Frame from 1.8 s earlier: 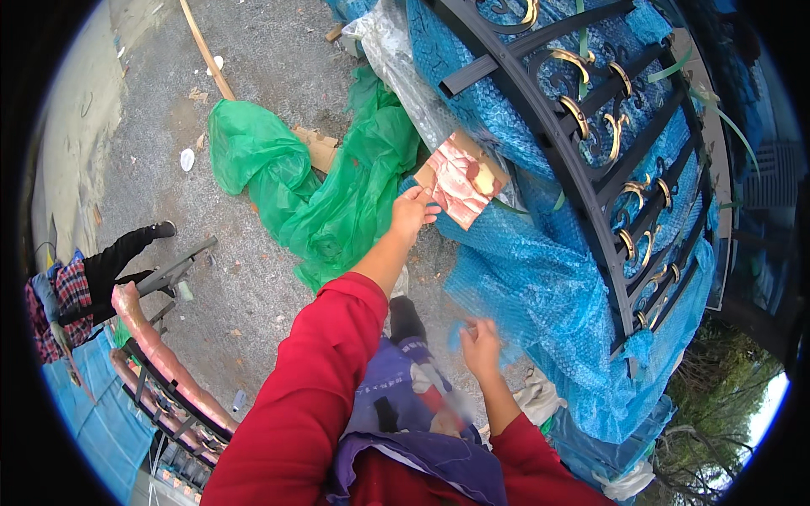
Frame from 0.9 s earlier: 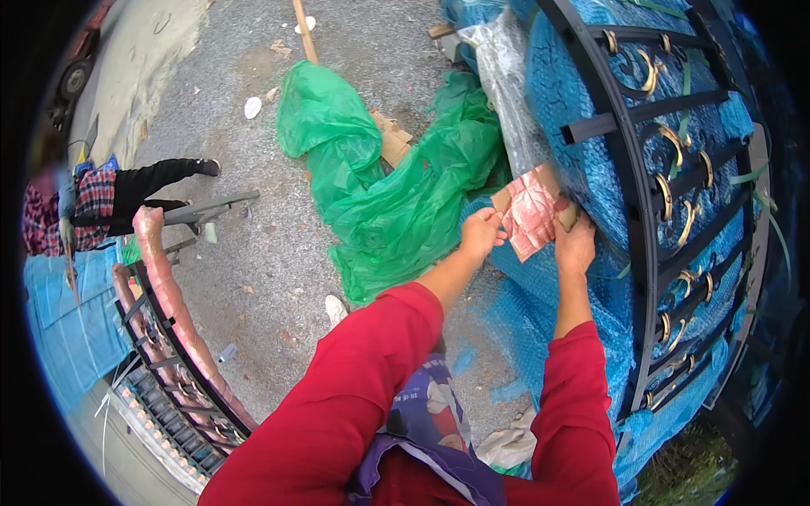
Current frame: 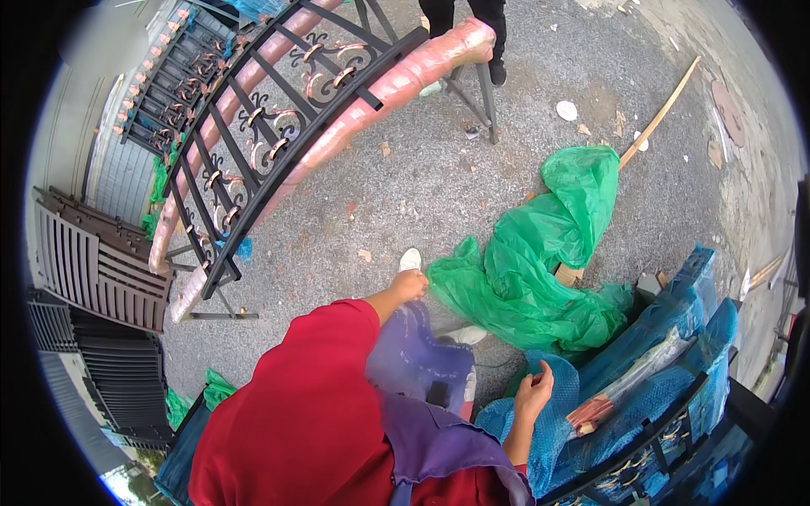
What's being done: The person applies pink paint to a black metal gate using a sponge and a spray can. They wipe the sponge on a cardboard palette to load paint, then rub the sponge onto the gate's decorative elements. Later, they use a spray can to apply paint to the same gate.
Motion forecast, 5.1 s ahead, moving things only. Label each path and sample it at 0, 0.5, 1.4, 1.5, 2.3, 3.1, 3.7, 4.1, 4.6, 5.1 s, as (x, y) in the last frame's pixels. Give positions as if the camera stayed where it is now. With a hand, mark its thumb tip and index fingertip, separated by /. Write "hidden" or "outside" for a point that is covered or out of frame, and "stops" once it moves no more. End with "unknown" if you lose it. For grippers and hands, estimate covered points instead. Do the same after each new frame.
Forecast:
small beige sponge: hidden hidden hidden hidden (380, 441) (380, 441) (380, 438) (293, 423) (214, 375) (209, 376)
left hand: (426, 281)/(427, 285) (320, 308)/(329, 310) (393, 391)/(401, 384) (398, 392)/(405, 385) (355, 444)/(361, 440) (385, 435)/(386, 435) (381, 436)/(381, 436) (295, 422)/(297, 420) (220, 377)/(221, 373) (213, 375)/(216, 370)
right hand: (529, 378)/(541, 363) (437, 239)/(434, 221) (242, 137)/(239, 131) (237, 155)/(234, 150) (287, 373)/(288, 371) (344, 421)/(346, 418) (335, 425)/(340, 421) (305, 416)/(307, 413) (217, 374)/(217, 371) (235, 375)/(237, 373)

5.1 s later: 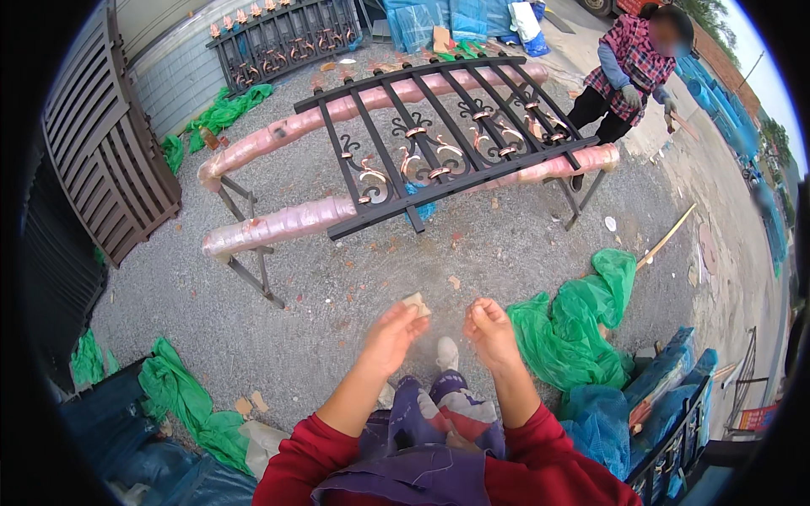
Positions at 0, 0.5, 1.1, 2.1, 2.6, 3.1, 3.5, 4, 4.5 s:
small beige sponge: (416, 305) (559, 287) (389, 271) (142, 194) (180, 142) (228, 85) (261, 83) (344, 73) hidden
left hand: (413, 308)/(421, 303) (554, 289)/(553, 282) (328, 332)/(334, 326) (148, 342)/(154, 345) (135, 182)/(138, 184) (177, 130)/(179, 133) (261, 53)/(264, 56) (308, 54)/(309, 58) (335, 61)/(336, 63)
right hand: (477, 306)/(471, 309) (564, 286)/(554, 287) (396, 277)/(397, 273) (147, 196)/(148, 197) (184, 143)/(186, 143) (230, 87)/(233, 87) (264, 83)/(265, 86) (350, 73)/(349, 76) (393, 142)/(393, 151)

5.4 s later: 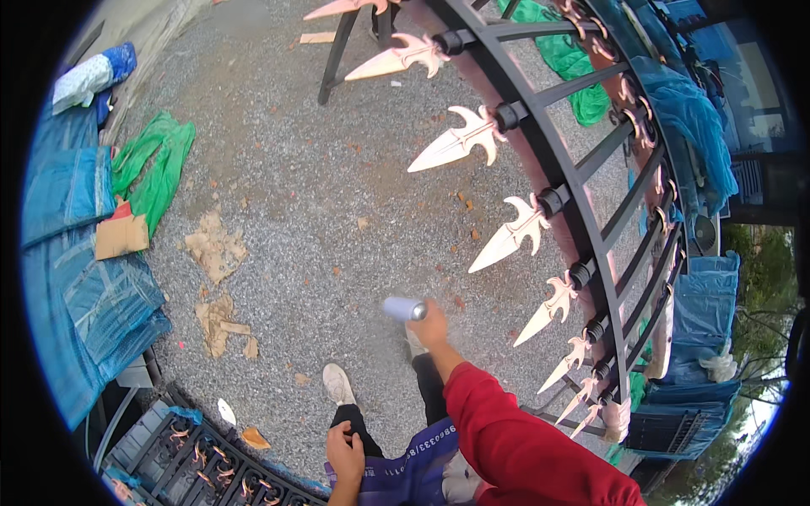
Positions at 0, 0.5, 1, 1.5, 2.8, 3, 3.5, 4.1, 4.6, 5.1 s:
small beige sponge: hidden hidden (601, 499) (614, 497) (641, 498) (643, 493) (628, 503) outside (631, 500) (639, 495)
lavender spray can: (404, 309) outside outside (665, 482) (648, 496) (647, 495) (662, 477) (673, 471) (649, 498) (644, 499)
left hand: (357, 438)/(349, 427) (411, 500)/(405, 480) outside/(595, 502) (676, 481)/(665, 457) (654, 495)/(654, 476) (656, 492)/(652, 474) (675, 472)/(669, 459) (684, 467)/(679, 454) (657, 493)/(660, 473) (649, 493)/(651, 483)
right hand: (407, 320)/(424, 300) outside/(450, 488) (608, 497)/(608, 490) (617, 501)/(616, 494) (640, 500)/(640, 497) (642, 496)/(641, 494) (628, 505)/(626, 503) outside (630, 503)/(630, 499) (637, 498)/(638, 495)

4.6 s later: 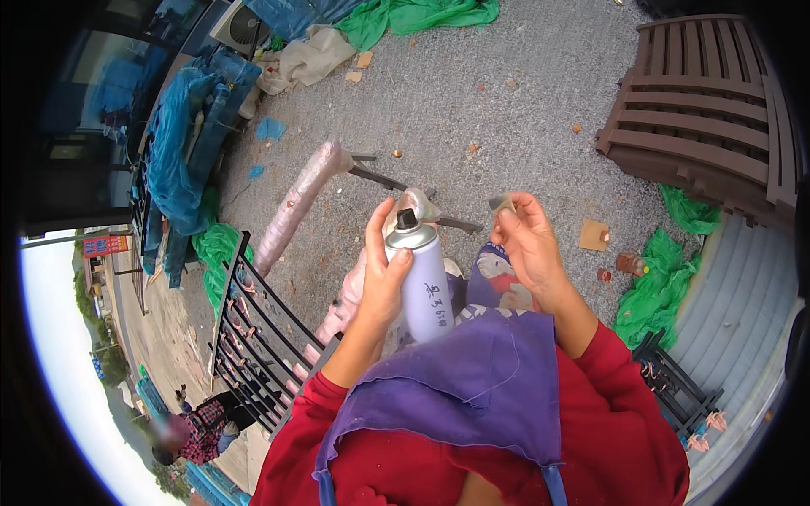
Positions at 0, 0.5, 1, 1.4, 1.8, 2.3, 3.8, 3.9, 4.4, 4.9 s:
small beige sponge: (502, 204) (476, 202) (481, 201) (474, 207) (466, 209) (446, 211) (433, 214) stops
left hand: (408, 249)/(389, 205) (426, 253)/(419, 215) (430, 254)/(415, 215) (432, 260)/(413, 218) (434, 264)/(413, 220) (401, 277)/(395, 227) (425, 254)/(393, 218) (423, 252)/(390, 217) stops
right hand: (507, 214)/(506, 199) (484, 211)/(483, 195) (482, 208)/(483, 195) (475, 214)/(479, 203) (469, 214)/(462, 201) (459, 218)/(453, 203) (445, 215)/(440, 218) stops

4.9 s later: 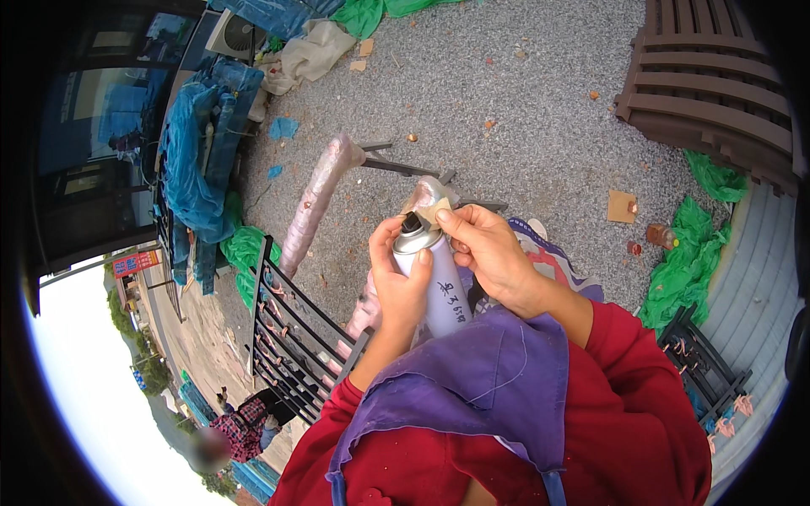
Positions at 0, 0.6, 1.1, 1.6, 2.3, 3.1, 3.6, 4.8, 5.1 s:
small beige sponge: (434, 211) (440, 207) (465, 190) (501, 145) outside (275, 15) (227, 105) (236, 306) (254, 333)
lavender spray can: (432, 276) (433, 271) (454, 257) (491, 210) (418, 62) (257, 89) (209, 159) (231, 299) (233, 310)
left hand: (429, 252)/(396, 220) (430, 246)/(396, 213) (454, 231)/(418, 197) (491, 183)/(452, 150) (408, 38)/(390, 44) (241, 90)/(245, 119) (204, 157)/(207, 186) (225, 295)/(245, 313) (226, 307)/(248, 318)
right hand: (444, 212)/(443, 224) (450, 208)/(443, 216) (476, 191)/(467, 198) (514, 146)/(502, 154) outside (279, 13)/(275, 13) (228, 104)/(226, 104) (235, 304)/(235, 306) (251, 330)/(252, 334)

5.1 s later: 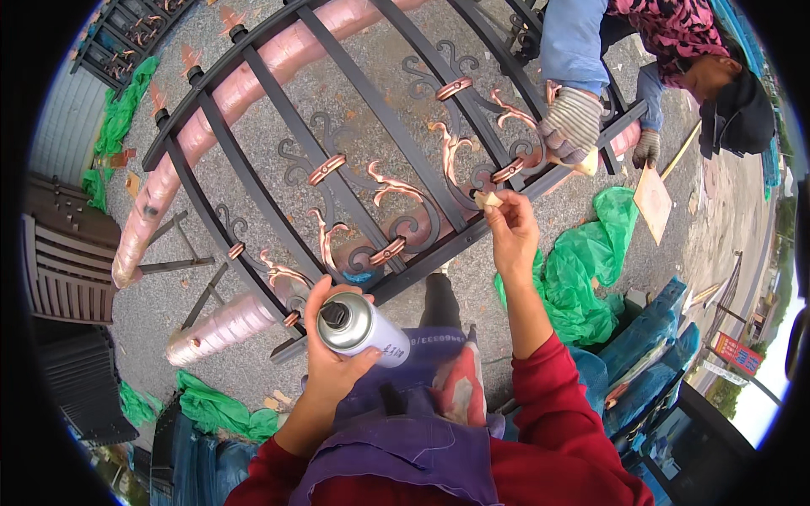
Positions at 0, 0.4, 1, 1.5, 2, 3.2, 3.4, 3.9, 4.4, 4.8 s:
small beige sponge: (486, 199) (513, 182) (485, 133) (462, 142) (463, 143) (468, 126) (464, 136) (469, 113) (434, 165) (392, 177)
lavender spray can: (363, 331) (434, 314) (472, 293) (487, 289) (488, 291) (490, 294) (489, 294) (482, 298) (477, 303) (463, 309)
left hand: (382, 356)/(325, 279) (457, 346)/(408, 273) (498, 319)/(458, 262) (516, 310)/(469, 261) (517, 311)/(472, 265) (518, 313)/(477, 270) (517, 313)/(477, 270) (510, 316)/(470, 273) (505, 321)/(459, 276) (493, 326)/(443, 283)
right hand: (489, 211)/(496, 200) (519, 188)/(521, 178) (497, 132)/(490, 123) (474, 133)/(463, 136) (473, 134)/(461, 135) (476, 123)/(464, 124) (475, 123)/(465, 125) (478, 109)/(469, 109) (442, 164)/(433, 155) (401, 176)/(389, 170)

